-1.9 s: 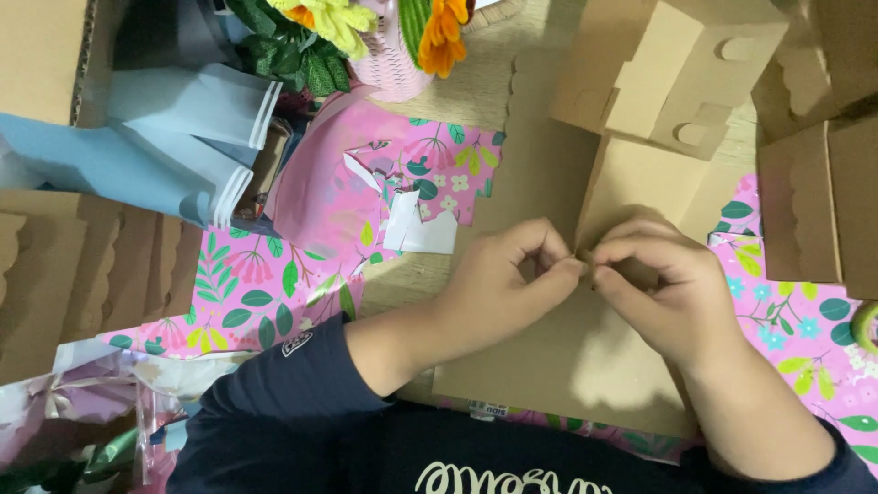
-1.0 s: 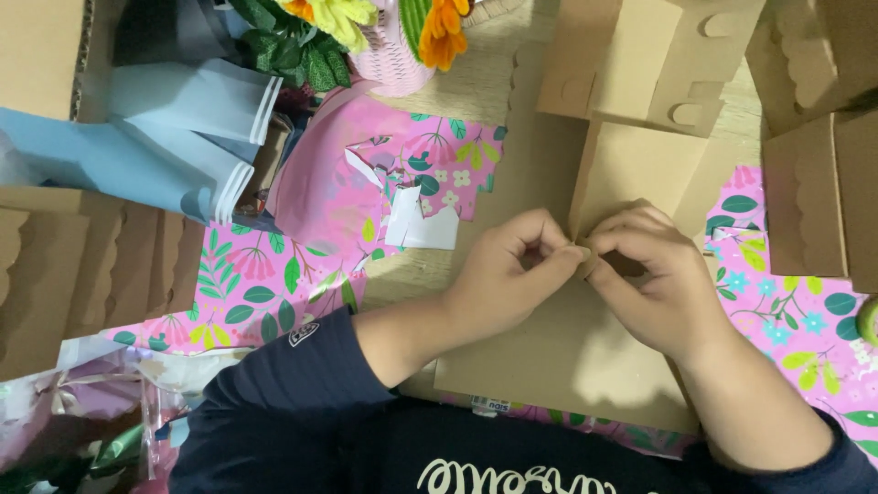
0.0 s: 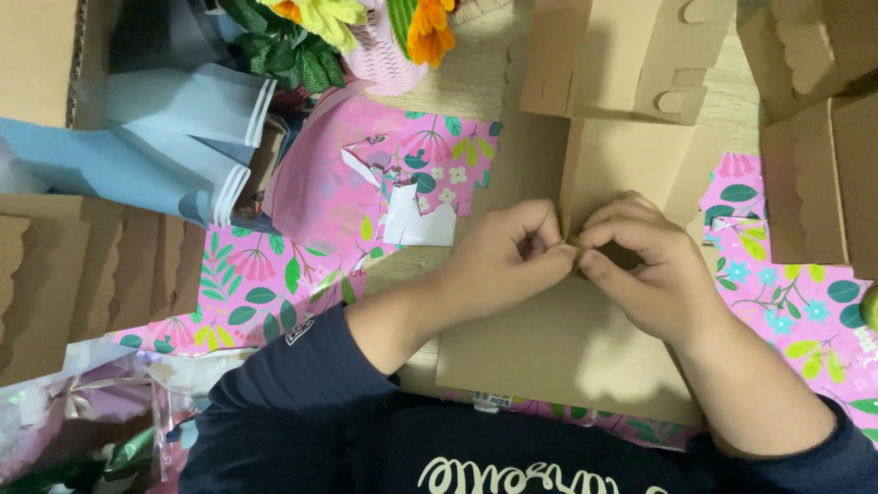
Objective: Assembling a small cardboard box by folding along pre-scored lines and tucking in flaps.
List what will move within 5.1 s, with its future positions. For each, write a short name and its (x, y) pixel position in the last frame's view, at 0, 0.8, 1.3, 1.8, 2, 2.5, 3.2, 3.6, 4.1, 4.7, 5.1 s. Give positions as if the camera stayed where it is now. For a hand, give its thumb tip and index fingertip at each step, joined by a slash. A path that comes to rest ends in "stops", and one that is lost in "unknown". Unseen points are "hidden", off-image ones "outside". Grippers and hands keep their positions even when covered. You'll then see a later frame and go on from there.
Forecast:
small brown cardboard box with scalloped lid: (634, 121) (649, 116) (646, 116) (638, 121) (638, 120) (631, 122) (626, 125) (635, 112) (634, 112) (638, 96) (633, 102)
left hand: (569, 254)/(539, 258) (562, 238)/(559, 241) (572, 241)/(560, 247) (564, 251)/(558, 254) (564, 246)/(551, 250) (563, 245)/(552, 257) (561, 253)/(545, 257) (562, 235)/(547, 240) (563, 230)/(550, 234) (568, 236)/(552, 255) (551, 204)/(578, 192)
right hand: (576, 252)/(577, 255) (595, 234)/(589, 248) (598, 240)/(594, 240) (591, 247)/(590, 248) (585, 243)/(583, 244) (584, 245)/(573, 244) (580, 248)/(576, 249) (583, 228)/(587, 232) (581, 228)/(583, 232) (593, 219)/(589, 213) (618, 221)/(613, 219)

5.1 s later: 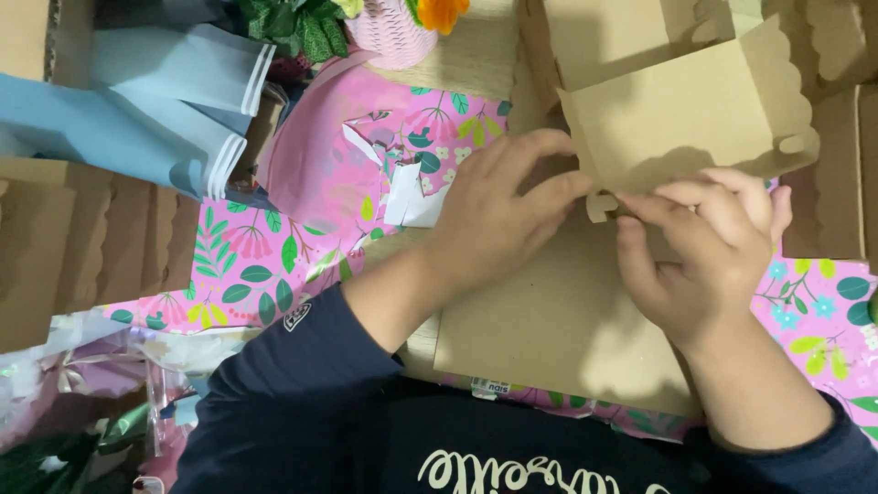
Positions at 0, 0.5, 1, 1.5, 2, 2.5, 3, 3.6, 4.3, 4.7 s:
small brown cardboard box with scalloped lid: (656, 80) (617, 101) (611, 97) (605, 102) (614, 116) (612, 113) (608, 120) (614, 134) (614, 135) (614, 141)
left hand: (562, 186)/(592, 174) (584, 219)/(588, 224) (588, 223)/(583, 234) (599, 232)/(588, 243) (590, 241)/(575, 273) (592, 232)/(576, 262) (596, 248)/(581, 279) (608, 262)/(583, 292) (604, 264)/(587, 292) (606, 264)/(592, 293)
right hand: (631, 207)/(625, 205) (619, 226)/(628, 227) (620, 223)/(628, 227) (624, 225)/(630, 234) (628, 247)/(635, 259) (624, 240)/(631, 254) (648, 255)/(628, 262) (616, 277)/(609, 277) (618, 280)/(611, 283) (621, 283)/(619, 292)

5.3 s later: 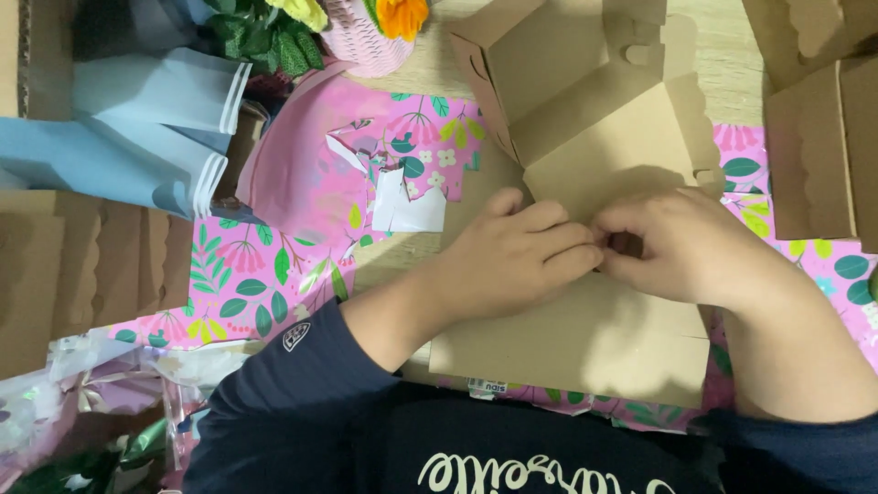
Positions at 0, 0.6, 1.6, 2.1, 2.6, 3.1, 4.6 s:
small brown cardboard box with scalloped lid: (590, 121) (590, 121) (598, 113) (600, 121) (612, 127) (605, 130) (581, 189)
left hand: (576, 239)/(590, 249) (559, 238)/(572, 253) (545, 224)/(549, 226) (440, 168)/(462, 123) (498, 153)/(481, 149) (519, 167)/(514, 123) (506, 147)/(507, 116)
right hand: (610, 258)/(618, 263) (608, 251)/(604, 255) (659, 232)/(652, 182) (682, 235)/(691, 126) (701, 146)/(696, 169) (691, 142)/(689, 164) (667, 146)/(651, 131)

